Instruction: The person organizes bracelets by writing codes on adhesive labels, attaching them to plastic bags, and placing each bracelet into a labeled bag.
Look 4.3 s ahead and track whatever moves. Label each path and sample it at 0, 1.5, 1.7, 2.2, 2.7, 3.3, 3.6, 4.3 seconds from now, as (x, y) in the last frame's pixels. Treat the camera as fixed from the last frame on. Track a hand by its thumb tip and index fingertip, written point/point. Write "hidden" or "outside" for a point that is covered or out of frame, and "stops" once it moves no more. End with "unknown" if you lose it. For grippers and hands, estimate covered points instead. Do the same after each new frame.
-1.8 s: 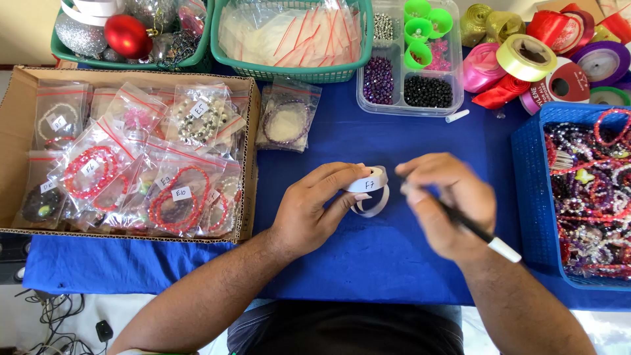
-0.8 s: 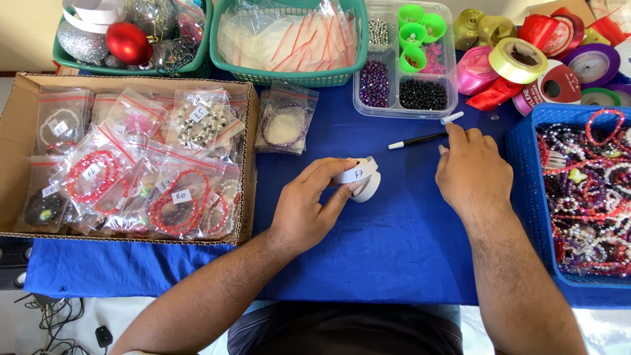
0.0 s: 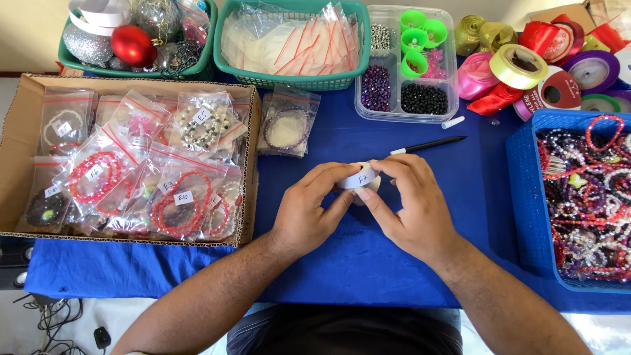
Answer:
white roll of adhesive labels: (362, 178) (362, 171) (358, 163) (359, 159) (349, 156) stops
white label marked F7: (363, 178) (376, 177) (408, 149) (411, 145) (408, 145) (398, 158) (384, 186) (367, 182)
clear zip bag with purple bead bracelet: (288, 126) (288, 126) (288, 126) (288, 126) (293, 116) (358, 159) (364, 180) (368, 185)
left hand: (352, 194)/(355, 167) (355, 189)/(355, 160) (355, 180)/(353, 156) (351, 179)/(357, 152) (313, 153)/(303, 117) (318, 152)/(330, 140) (349, 171)/(350, 162) (359, 193)/(357, 161)
right hand: (364, 192)/(376, 164) (376, 185)/(386, 179) (402, 169)/(416, 158) (403, 170)/(420, 150) (401, 171)/(418, 152) (397, 179)/(410, 161) (394, 190)/(399, 179) (373, 189)/(381, 178)

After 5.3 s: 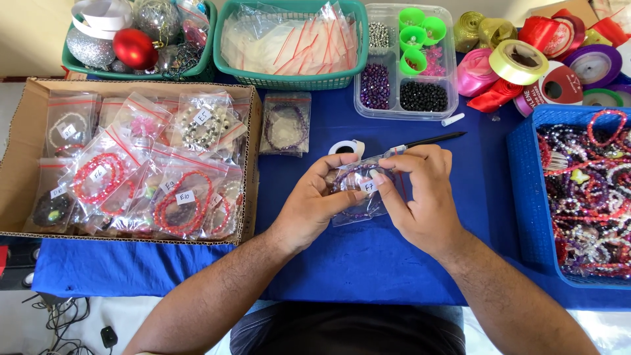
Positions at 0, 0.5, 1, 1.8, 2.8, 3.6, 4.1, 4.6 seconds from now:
black marker pen with white end: (428, 141) (428, 141) (428, 141) (428, 141) (428, 141) (428, 141) (418, 145) (437, 176)
white roll of adhesive labels: (347, 151) (347, 151) (347, 151) (347, 151) (362, 177) (362, 182) stops
white label marked F7: (369, 185) (366, 186) (262, 182) (94, 175) stops
clear zip bag with purple bead bracelet: (363, 187) (360, 188) (115, 147) (94, 178) stops
left hand: (358, 195)/(355, 157) (354, 190)/(350, 159) (123, 165)/(87, 127) (247, 184)/(244, 164) (344, 191)/(353, 164) (351, 192)/(354, 169) (355, 196)/(356, 173) (355, 197)/(356, 174)
right hand: (378, 178)/(386, 164) (381, 179)/(391, 166) (395, 175)/(407, 169) (382, 179)/(384, 165) (372, 190)/(369, 168) (423, 165)/(423, 140) (418, 154)/(431, 150) (421, 183)/(408, 154)

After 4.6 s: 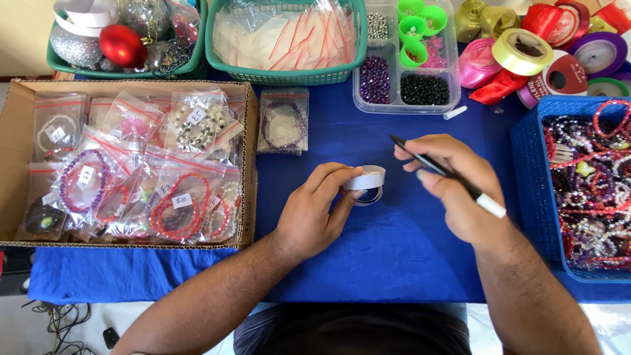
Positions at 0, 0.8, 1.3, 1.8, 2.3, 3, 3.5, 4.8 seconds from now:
black marker pen with white end: (446, 174) (450, 222) (440, 216) (422, 216) (423, 217) (421, 220) (433, 214) (434, 219)
right hand: (425, 179)/(411, 148) (401, 201)/(402, 185) (389, 198)/(395, 193) (379, 200)/(383, 190) (379, 201)/(385, 192) (378, 202)/(383, 193) (389, 198)/(391, 189) (388, 201)/(392, 193)

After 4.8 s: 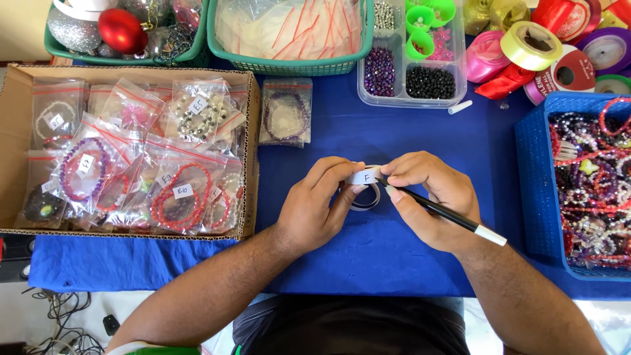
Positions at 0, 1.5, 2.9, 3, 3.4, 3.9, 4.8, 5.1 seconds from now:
black marker pen with white end: (440, 210) (442, 210) (436, 214) (448, 211) (447, 151) (434, 131) stops
right hand: (392, 192)/(396, 184) (395, 193)/(397, 185) (388, 193)/(392, 187) (397, 189)/(399, 180) (448, 130)/(462, 110) (449, 144)/(464, 122) (369, 180)/(377, 162) (370, 179)/(377, 160)

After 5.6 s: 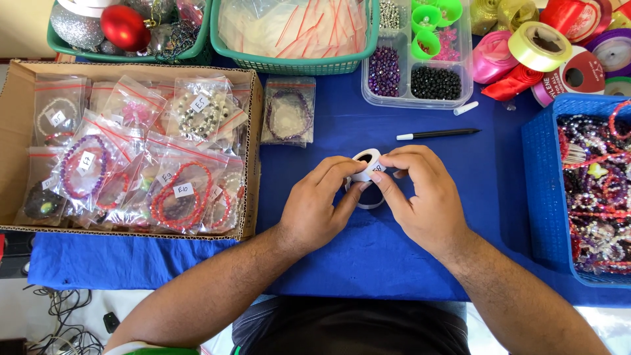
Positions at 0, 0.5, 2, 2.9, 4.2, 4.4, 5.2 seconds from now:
white roll of adhesive labels: (366, 167) (365, 165) (360, 150) stops
white label marked F8: (378, 169) (380, 169) (405, 144) (407, 144) (375, 178) (378, 177) (373, 179)
clear zip bag with purple bead bracelet: (288, 113) (288, 113) (288, 113) (343, 116) (373, 179) (375, 178) (369, 185)
left hand: (362, 188)/(360, 165) (362, 187)/(360, 167) (348, 164)/(358, 138) (324, 139)/(327, 117) (364, 184)/(367, 152) stops
right hand: (375, 177)/(385, 161) (374, 176)/(385, 162) (405, 159)/(420, 148) (406, 162)/(424, 148) (389, 177)/(405, 162) (394, 170)/(401, 161) (383, 182)/(395, 166)

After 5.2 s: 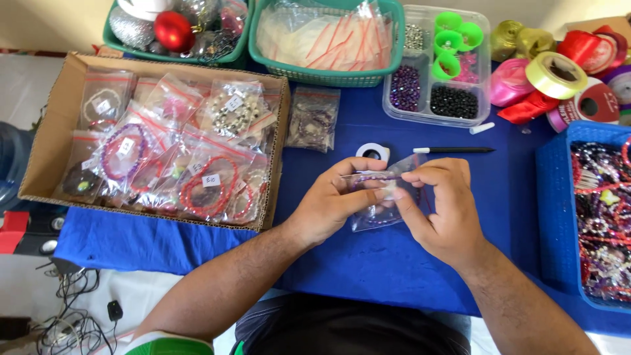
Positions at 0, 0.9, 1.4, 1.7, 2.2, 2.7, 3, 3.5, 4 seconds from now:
white roll of adhesive labels: (373, 155) (373, 155) (372, 166) (371, 163) (380, 142) (374, 164) (375, 171) (377, 184) (382, 179)
white label marked F8: (388, 188) (220, 143) (131, 119) stops
clear zip bag with purple bead bracelet: (385, 194) (123, 120) (134, 120) stops
left hand: (377, 194)/(382, 165) (124, 124)/(97, 98) (300, 160)/(298, 137) (353, 172)/(365, 163) (376, 171)/(370, 155) (371, 185)/(367, 176) (366, 182)/(366, 171) (385, 203)/(380, 176) (381, 194)/(385, 167)
right hand: (398, 193)/(411, 178) (407, 184)/(416, 177) (378, 206)/(376, 176) (387, 210)/(384, 200) (399, 179)/(397, 166) (399, 165)/(403, 150) (411, 185)/(426, 170) (396, 189)/(393, 173) (404, 181)/(398, 172)

